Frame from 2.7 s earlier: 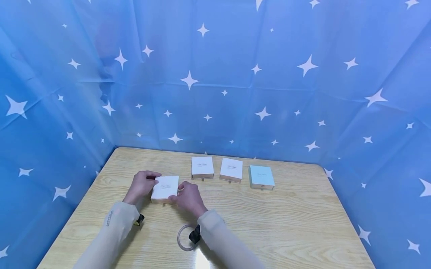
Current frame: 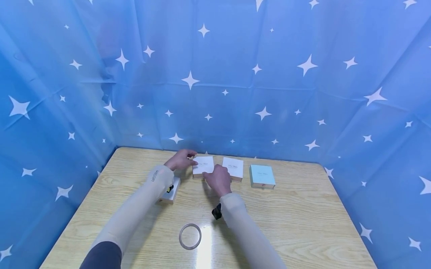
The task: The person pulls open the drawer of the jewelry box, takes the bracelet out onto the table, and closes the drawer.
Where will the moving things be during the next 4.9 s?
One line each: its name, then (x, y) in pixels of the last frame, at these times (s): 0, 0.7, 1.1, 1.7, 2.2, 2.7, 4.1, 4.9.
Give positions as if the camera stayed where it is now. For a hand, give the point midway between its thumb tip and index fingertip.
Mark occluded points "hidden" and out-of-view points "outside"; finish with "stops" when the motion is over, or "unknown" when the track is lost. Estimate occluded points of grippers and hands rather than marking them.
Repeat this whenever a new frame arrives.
white jewelry box with drawer: (203, 166) (204, 166) (203, 167) (202, 172) (202, 176) (202, 180) (199, 187) (200, 186)
left hand: (202, 158) (204, 162) (203, 164) (202, 171) (202, 176) (202, 185) (203, 184) (210, 190)
right hand: (212, 175) (212, 176) (214, 176) (214, 179) (215, 179) (215, 175) (216, 178) (218, 187)

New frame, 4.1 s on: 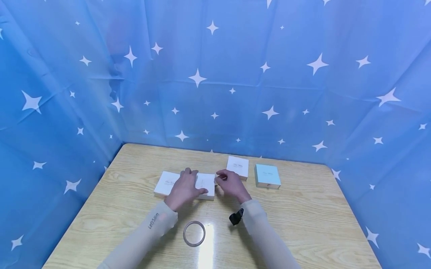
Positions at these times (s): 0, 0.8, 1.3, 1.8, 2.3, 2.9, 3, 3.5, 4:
left hand: (208, 183) (215, 188) stops
right hand: (221, 176) (222, 185) (221, 186) (221, 187) (222, 188) (224, 188) stops

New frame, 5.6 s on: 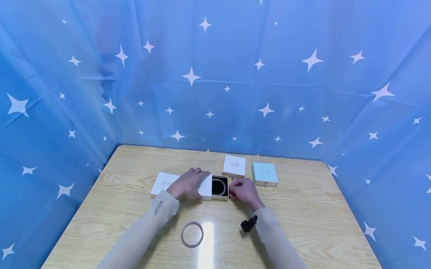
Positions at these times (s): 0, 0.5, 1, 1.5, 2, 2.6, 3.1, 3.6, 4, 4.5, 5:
right hand: (235, 189) (238, 189) (241, 189) (239, 183) (230, 184) (221, 187) (219, 187) stops

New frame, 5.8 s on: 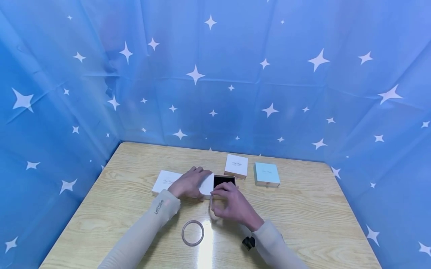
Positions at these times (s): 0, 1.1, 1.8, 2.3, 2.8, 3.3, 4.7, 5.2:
gray bangle bracelet: (219, 206) (218, 232) stops
right hand: (217, 202) (216, 234) (215, 236) (214, 230) (220, 210) (233, 186) (242, 187) (242, 188)

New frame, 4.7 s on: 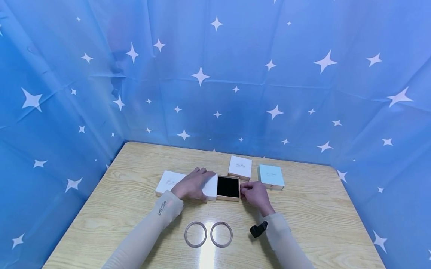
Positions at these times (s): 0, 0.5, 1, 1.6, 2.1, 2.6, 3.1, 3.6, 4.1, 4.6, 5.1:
right hand: (246, 189) (246, 190) (244, 189) (240, 188) (239, 189) (237, 190) (235, 189) (232, 189) (231, 188) (227, 188) (223, 187)

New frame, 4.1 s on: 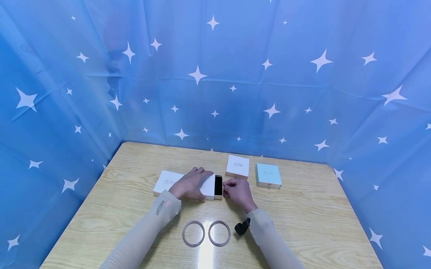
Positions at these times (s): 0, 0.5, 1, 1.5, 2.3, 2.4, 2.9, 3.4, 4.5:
left hand: (215, 186) (214, 187) (215, 187) (215, 187) (210, 178) (208, 180) (204, 188) (204, 190) (204, 184)
right hand: (229, 187) (225, 187) (221, 186) (220, 187) (219, 178) (218, 177) (215, 177) (215, 178) (219, 184)

